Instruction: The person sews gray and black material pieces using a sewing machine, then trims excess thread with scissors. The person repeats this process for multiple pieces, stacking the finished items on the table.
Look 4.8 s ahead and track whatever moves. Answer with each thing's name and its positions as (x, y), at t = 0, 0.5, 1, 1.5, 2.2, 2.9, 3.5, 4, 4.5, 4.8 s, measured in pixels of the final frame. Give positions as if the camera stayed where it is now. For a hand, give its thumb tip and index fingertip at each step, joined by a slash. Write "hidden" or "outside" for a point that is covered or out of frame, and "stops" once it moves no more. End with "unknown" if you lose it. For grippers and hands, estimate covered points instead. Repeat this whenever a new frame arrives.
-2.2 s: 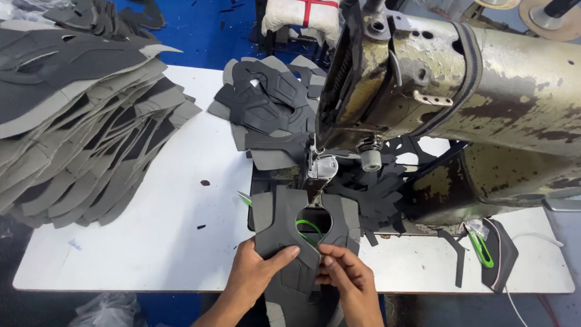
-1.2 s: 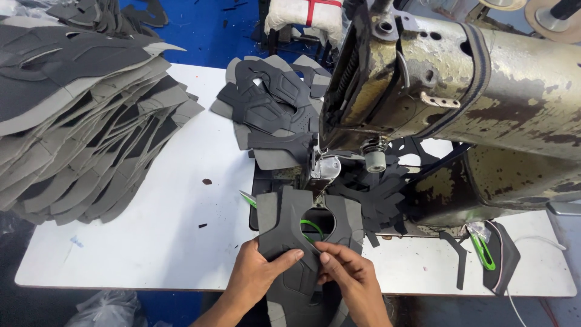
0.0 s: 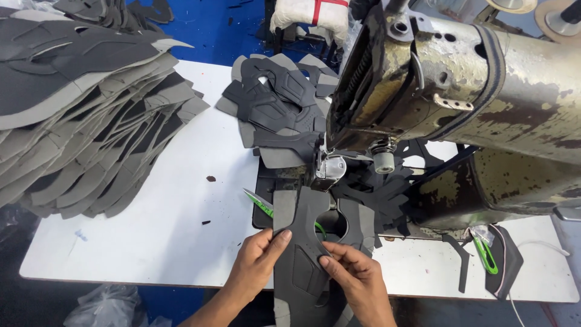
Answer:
gray and black shoe upper: (316, 253) (317, 250) (334, 260) (331, 257) (330, 242) (326, 216) (325, 213) (321, 209) (316, 202) (311, 199)
black Y-shaped overlay strip: (307, 236) (308, 234) (313, 243) (313, 242) (315, 229) (320, 206) (322, 201) (318, 196) (318, 183) (319, 172)
left hand: (287, 234)/(280, 257) (289, 234)/(282, 256) (305, 228)/(301, 192) (305, 227)/(301, 219) (309, 204)/(309, 200) (313, 170)/(310, 175) (314, 180)/(297, 166) (301, 184)/(302, 179) (303, 170)/(298, 170) (304, 155)/(302, 149)
right hand: (327, 261)/(324, 245) (326, 260)/(322, 246) (332, 278)/(334, 260) (332, 284)/(334, 267) (335, 269)/(338, 252) (345, 246)/(346, 235) (348, 239)/(348, 225) (343, 234)/(343, 218) (340, 209)/(339, 197) (337, 197)/(338, 189)

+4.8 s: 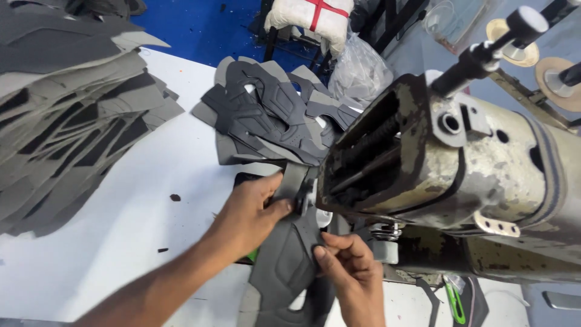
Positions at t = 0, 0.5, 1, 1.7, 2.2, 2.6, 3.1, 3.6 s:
gray and black shoe upper: (292, 254) (264, 249) (251, 259) (250, 267) (257, 260) (255, 242) (271, 240) (291, 250)
black Y-shaped overlay strip: (305, 223) (299, 208) (295, 213) (296, 217) (298, 208) (301, 194) (303, 175) (304, 175)
left hand: (292, 204)/(290, 195) (298, 183)/(299, 152) (291, 233)/(274, 207) (290, 240)/(274, 208) (292, 237)/(277, 206) (290, 224)/(283, 180) (293, 216)/(285, 176) (291, 212)/(290, 170)
right hand: (322, 252)/(323, 241) (305, 241)/(311, 238) (302, 242)/(308, 240) (306, 247)/(309, 239) (306, 249)/(314, 231) (309, 226)/(311, 218) unknown

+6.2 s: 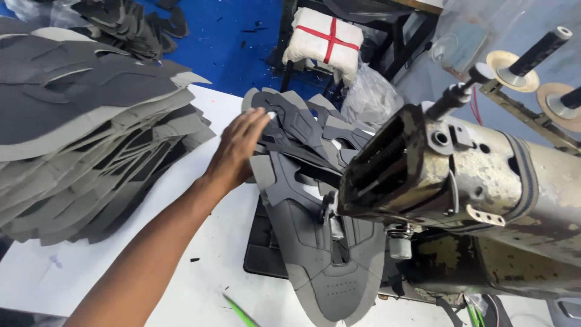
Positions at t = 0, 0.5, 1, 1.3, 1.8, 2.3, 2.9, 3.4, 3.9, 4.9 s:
gray and black shoe upper: (325, 238) (325, 238) (325, 238) (325, 238) (315, 246) (308, 238) (311, 232) (313, 219) (312, 225) (323, 230)
black Y-shaped overlay strip: (295, 186) (295, 186) (295, 186) (295, 186) (295, 210) (291, 201) (301, 198) (301, 191) hidden hidden
green-handled scissors: hidden hidden (277, 254) (268, 273) (273, 276) stops
gray and black shoe upper: (295, 154) (296, 135) (296, 104) (283, 158) stops
left hand: (251, 135)/(267, 116) (247, 160)/(252, 117) (239, 143)/(226, 88) (299, 178)/(308, 163) (316, 267)/(306, 245) (306, 274)/(299, 232) (311, 266)/(304, 227) (314, 239)/(308, 198) (309, 221)/(324, 197) (300, 243)/(287, 266)

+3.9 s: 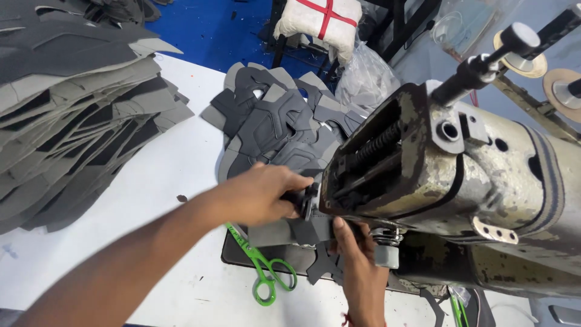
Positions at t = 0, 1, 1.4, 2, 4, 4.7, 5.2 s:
gray and black shoe upper: (295, 218) (307, 224) (309, 217) (323, 207) (285, 221) stops
gray and black shoe upper: (45, 50) (45, 50) (45, 50) (45, 50) (23, 52) (150, 203) (313, 320)
left hand: (294, 212)/(313, 186) (283, 235)/(269, 258) (293, 225)/(293, 224) (301, 207)/(299, 212) (14, 47)/outside (49, 278)/(47, 208) outside/(275, 301)
right hand: (341, 222)/(338, 224) (333, 237)/(339, 217) (334, 236)/(342, 218) (341, 251)/(354, 228) unknown

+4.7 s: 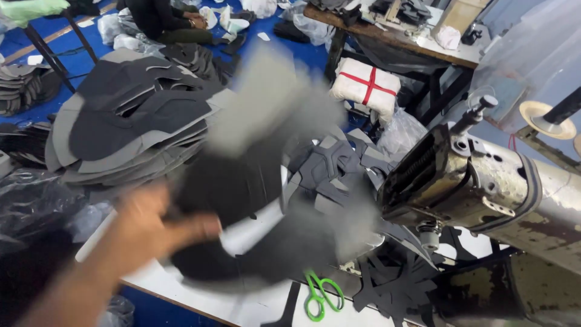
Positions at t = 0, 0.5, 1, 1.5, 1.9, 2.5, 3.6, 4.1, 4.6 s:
gray and black shoe upper: (263, 195) (366, 319) (351, 302) (343, 304) (343, 303) (345, 305) (339, 300) stops
black Y-shaped overlay strip: hidden hidden (411, 325) outside (386, 312) (381, 317) (337, 294) (335, 284) (336, 281)
left hand: (217, 227)/(212, 189) (333, 317)/(333, 295) (321, 292)/(316, 265) (320, 289)/(328, 276) (316, 286)/(328, 280) (319, 287)/(330, 277) (312, 281)/(323, 278) (331, 301)/(326, 275) (328, 292)/(328, 280)

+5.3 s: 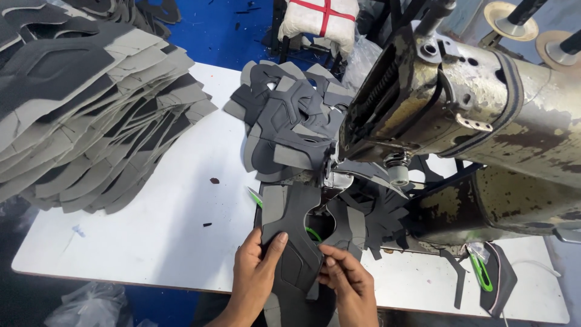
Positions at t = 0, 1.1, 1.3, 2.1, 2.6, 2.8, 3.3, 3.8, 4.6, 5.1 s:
gray and black shoe upper: (304, 250) (304, 254) (303, 254) (301, 250) (303, 250) (304, 249) (304, 250) (305, 251) (315, 255) (315, 256)
black Y-shaped overlay strip: (293, 227) (296, 231) (296, 230) (290, 229) (290, 228) (291, 228) (291, 228) (293, 229) (307, 234) (308, 236)
left hand: (284, 235)/(278, 250) (275, 232)/(271, 254) (283, 234)/(277, 252) (293, 242)/(289, 241) (293, 241)/(289, 241) (295, 241)/(291, 239) (295, 242)/(291, 240) (295, 245)/(291, 242) (290, 234)/(288, 249) (292, 238)/(295, 248)
right hand: (331, 259)/(322, 248) (319, 261)/(320, 250) (319, 262)/(320, 250) (329, 255)/(318, 247) (329, 255)/(318, 247) (329, 255)/(319, 248) (331, 254)/(320, 246) (330, 252)/(319, 246) (331, 262)/(328, 248) (329, 267)/(327, 251)

